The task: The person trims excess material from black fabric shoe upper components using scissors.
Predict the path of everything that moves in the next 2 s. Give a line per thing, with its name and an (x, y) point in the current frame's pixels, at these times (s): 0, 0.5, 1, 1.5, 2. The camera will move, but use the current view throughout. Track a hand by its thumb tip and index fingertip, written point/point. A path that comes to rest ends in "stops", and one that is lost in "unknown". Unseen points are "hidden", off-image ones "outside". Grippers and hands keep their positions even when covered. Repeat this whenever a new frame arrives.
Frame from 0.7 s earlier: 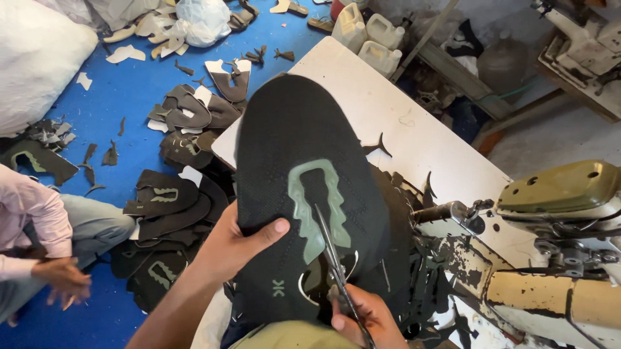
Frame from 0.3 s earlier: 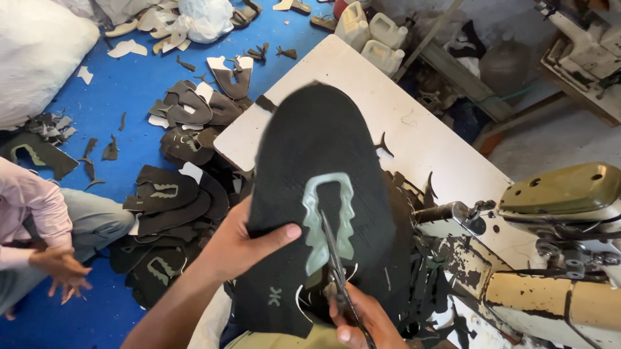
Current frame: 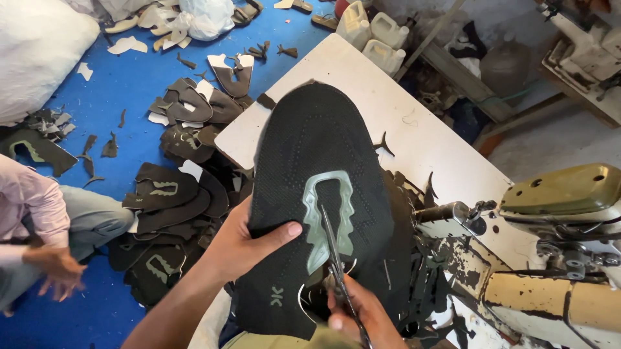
black fabric shoe upper with green trim: (317, 207) (315, 214) (313, 218) (326, 216) (313, 229)
left hand: (296, 229)/(299, 200) (294, 228)/(298, 189) (296, 236)/(301, 201) (303, 241)/(303, 212) (291, 231)/(294, 188)
right hand: (334, 319)/(325, 282) (332, 317)/(333, 309) (329, 313)/(333, 310) (332, 312)/(320, 293) (331, 318)/(336, 319)

